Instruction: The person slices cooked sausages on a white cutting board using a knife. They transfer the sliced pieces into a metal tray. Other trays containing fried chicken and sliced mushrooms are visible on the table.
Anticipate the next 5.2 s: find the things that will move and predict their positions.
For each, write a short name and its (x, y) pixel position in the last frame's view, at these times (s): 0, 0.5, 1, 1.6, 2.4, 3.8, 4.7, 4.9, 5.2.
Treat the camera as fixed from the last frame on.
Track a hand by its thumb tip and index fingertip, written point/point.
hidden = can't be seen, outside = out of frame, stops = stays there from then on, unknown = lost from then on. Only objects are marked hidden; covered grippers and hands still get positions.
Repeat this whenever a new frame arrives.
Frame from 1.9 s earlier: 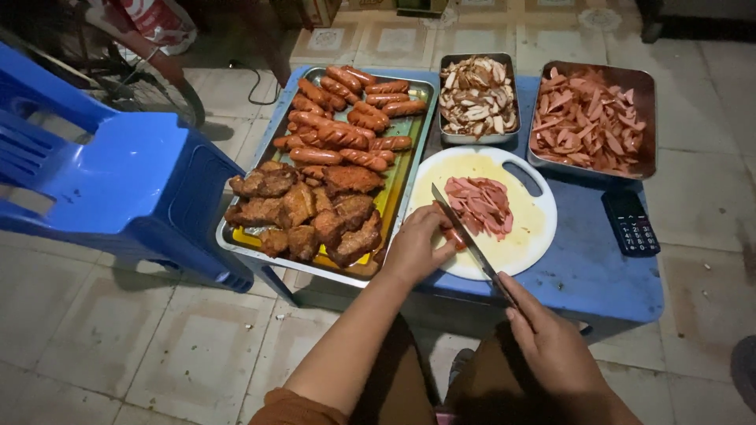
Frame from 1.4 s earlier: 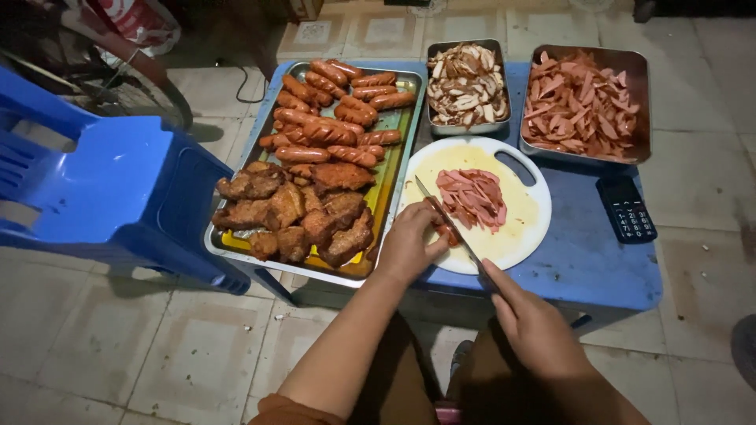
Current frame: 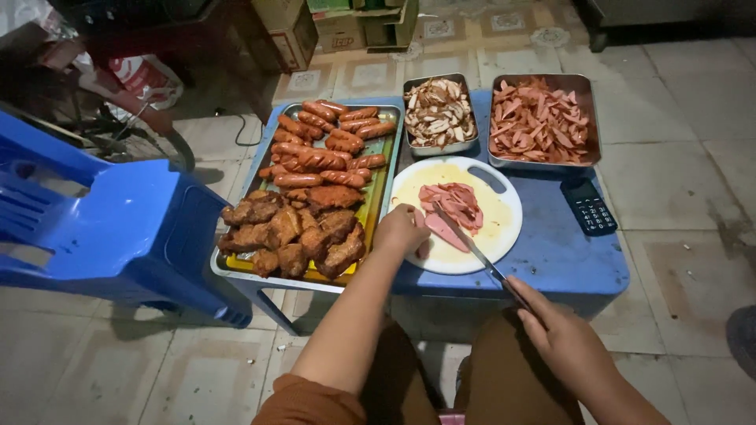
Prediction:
kitchen knife: (480, 256) (484, 261) (522, 247) (526, 254) (461, 258) (456, 260) (455, 252) (460, 264) (447, 248)
cooked sausage piece: (446, 231) (446, 231) (446, 231) (459, 239) (402, 210) (427, 239) stops
pink sausage half: (422, 246) hidden hidden (496, 210) stops
left hand: (422, 226)/(411, 211) (410, 212)/(416, 204) (449, 188)/(455, 183) (451, 243)/(457, 231) (398, 207)/(396, 199) (421, 239)/(420, 231) stops
right hand: (524, 319)/(511, 278) (531, 329)/(523, 294) (559, 318)/(557, 282) (560, 323)/(558, 285) (505, 316)/(496, 278) (496, 314)/(482, 275) (491, 300)/(477, 266) (503, 314)/(487, 276) (483, 294)/(469, 262)

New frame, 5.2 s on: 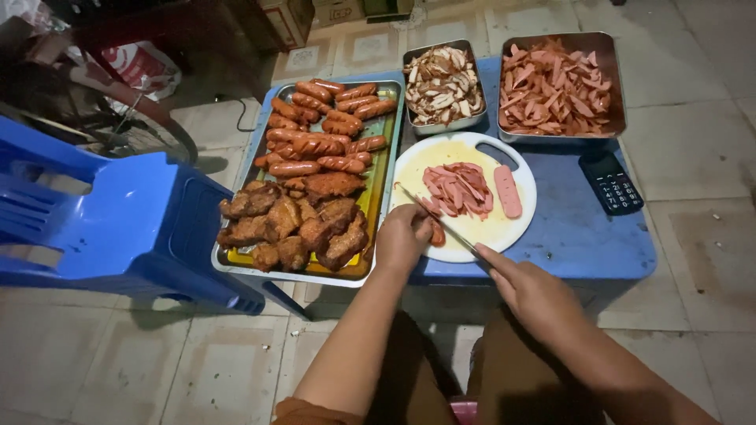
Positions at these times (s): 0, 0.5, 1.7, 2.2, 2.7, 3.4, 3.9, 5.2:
kitchen knife: (456, 235) (464, 244) (478, 253) (467, 247) (463, 247) (465, 249) (473, 254) (478, 251)
left hand: (426, 226)/(425, 216) (429, 225)/(426, 218) (435, 230)/(427, 223) (436, 232)/(429, 229) (435, 234)/(429, 229) (436, 239)/(430, 230) (435, 234)/(431, 228) (434, 230)/(429, 228)
right hand: (496, 283)/(480, 249) (510, 290)/(493, 256) (530, 304)/(511, 267) (516, 294)/(497, 259) (513, 294)/(496, 259) (512, 297)/(494, 262) (523, 303)/(505, 267) (528, 301)/(511, 267)

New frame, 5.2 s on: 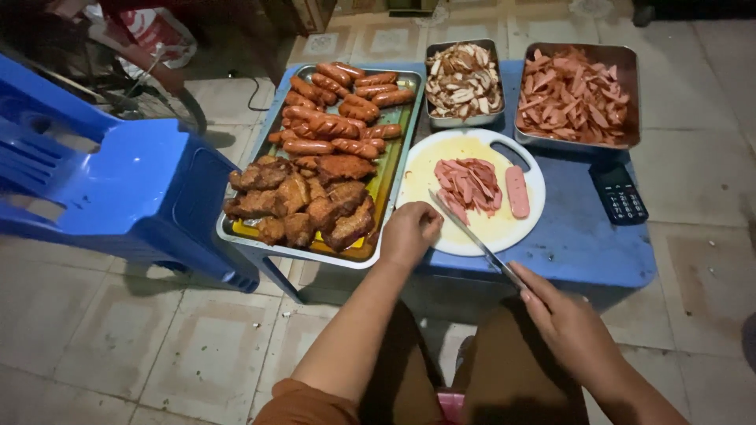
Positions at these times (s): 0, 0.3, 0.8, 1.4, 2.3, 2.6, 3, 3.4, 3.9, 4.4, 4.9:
kitchen knife: (482, 246) (474, 246) (480, 241) (482, 255) (491, 223) (486, 241) (483, 249) (477, 210) (468, 241) (452, 227) (457, 234)
cooked sausage piece: (430, 217) (433, 216) (429, 219) (433, 214) (446, 196) hidden hidden hidden hidden hidden hidden
pink sausage half: (516, 191) (516, 191) (516, 191) (516, 191) (516, 191) (521, 196) (474, 197) (436, 198) (433, 222) stops
left hand: (439, 222)/(434, 220) (439, 222)/(433, 218) (436, 223)/(433, 221) (434, 221)/(429, 222) (440, 197)/(439, 194) (521, 192)/(515, 179) (511, 178)/(517, 163) (447, 209)/(434, 184) (433, 210)/(427, 201) (435, 213)/(426, 206) (432, 214)/(425, 210)
right hand: (526, 298)/(513, 264) (517, 297)/(503, 261) (528, 296)/(514, 260) (533, 302)/(517, 268) (530, 273)/(517, 243) (517, 280)/(504, 251) (512, 277)/(499, 252) (513, 256)/(505, 226) (499, 284)/(488, 251) (485, 276)/(473, 245) (499, 288)/(486, 255)

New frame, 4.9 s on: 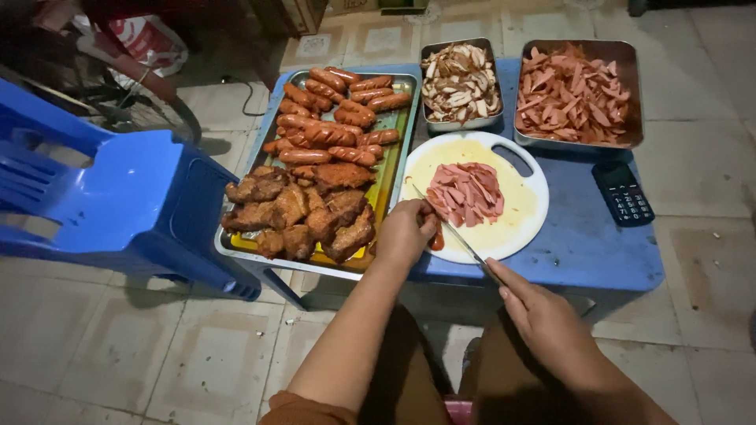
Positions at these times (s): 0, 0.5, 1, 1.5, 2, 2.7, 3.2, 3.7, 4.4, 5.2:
kitchen knife: (459, 238) (473, 241) (464, 239) (460, 238) (475, 245) (478, 254) (461, 246) (472, 251) (480, 241) (479, 260)
left hand: (433, 218)/(426, 214) (433, 222)/(426, 219) (432, 223)/(424, 218) (434, 222)/(427, 216) (432, 224)/(426, 224) (435, 228)/(428, 225) (435, 231)/(428, 227) (434, 234)/(429, 229) (441, 239)/(433, 224) (439, 228)/(434, 225)
right hand: (504, 293)/(489, 259) (517, 298)/(503, 263) (504, 292)/(491, 260) (504, 291)/(491, 257) (530, 308)/(514, 270) (534, 310)/(517, 272) (506, 295)/(492, 262) (531, 307)/(513, 270) (531, 289)/(518, 257) (530, 322)/(515, 282)

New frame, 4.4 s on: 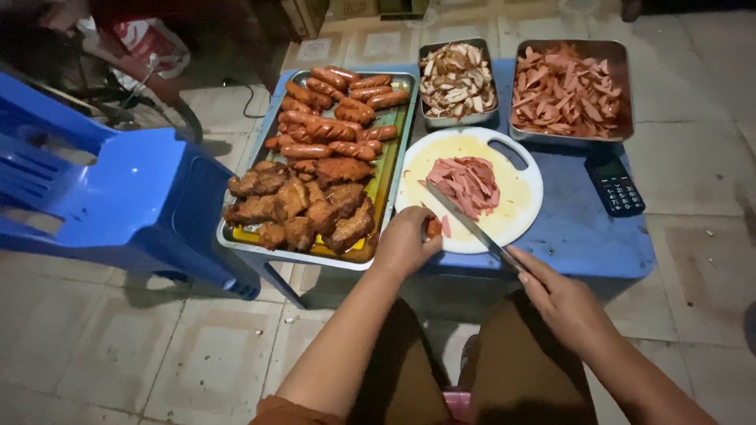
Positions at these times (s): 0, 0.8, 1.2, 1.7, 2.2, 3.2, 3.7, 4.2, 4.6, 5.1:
kitchen knife: (476, 231) (475, 249) (460, 240) (466, 243) (472, 249) (475, 247) (464, 244) (492, 226) (495, 230) (484, 156)
pile of sausage slices: (464, 184) (464, 184) (464, 184) (464, 184) (464, 184) (464, 184) (464, 184) (464, 184) (464, 184) (473, 197)
left hand: (438, 232)/(430, 217) (436, 220)/(432, 217) (433, 222)/(429, 222) (433, 222)/(430, 220) (431, 224)/(428, 220) (431, 225)/(429, 228) (429, 226)/(428, 227) (441, 201)/(439, 200) (447, 169)/(445, 166) (486, 217)/(498, 169)
right hand: (525, 277)/(513, 246) (524, 307)/(510, 270) (499, 292)/(487, 255) (513, 294)/(498, 257) (517, 301)/(504, 264) (520, 303)/(506, 265) (508, 296)/(493, 262) (537, 279)/(529, 237) (555, 283)/(551, 246) (519, 206)/(522, 177)

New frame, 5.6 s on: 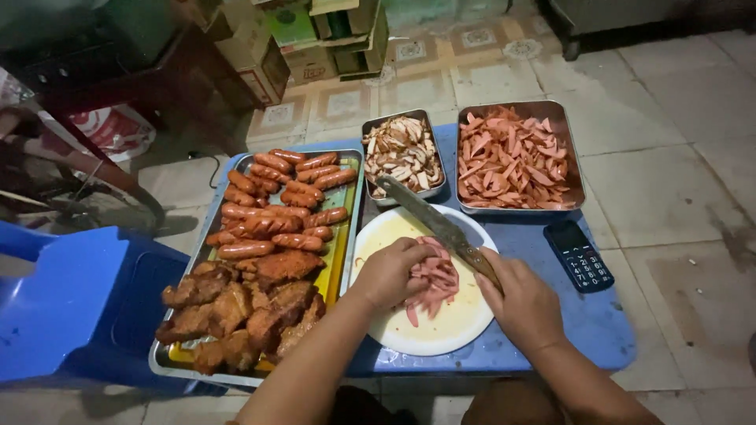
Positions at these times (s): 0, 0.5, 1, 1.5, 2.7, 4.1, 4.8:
kitchen knife: (444, 230) (445, 227) (459, 239) (459, 241) (455, 210) (474, 232) (464, 231)
pile of sausage slices: (431, 274) (406, 232) (509, 106) (536, 131) stops
small handful of sausage slices: hidden (426, 296) (426, 296) (426, 296) (432, 290) (515, 142) (514, 162)
left hand: (433, 287)/(439, 253) (408, 236)/(412, 216) (516, 110)/(508, 99) (522, 100)/(516, 105) (423, 291)/(398, 259) (520, 90)/(514, 124) (454, 180)/(447, 165)
right hand: (481, 281)/(482, 250) (481, 280)/(483, 249) (480, 280)/(483, 251) (482, 281)/(483, 252) (490, 268)/(500, 245) (491, 273)/(496, 246) (487, 273)/(495, 248)

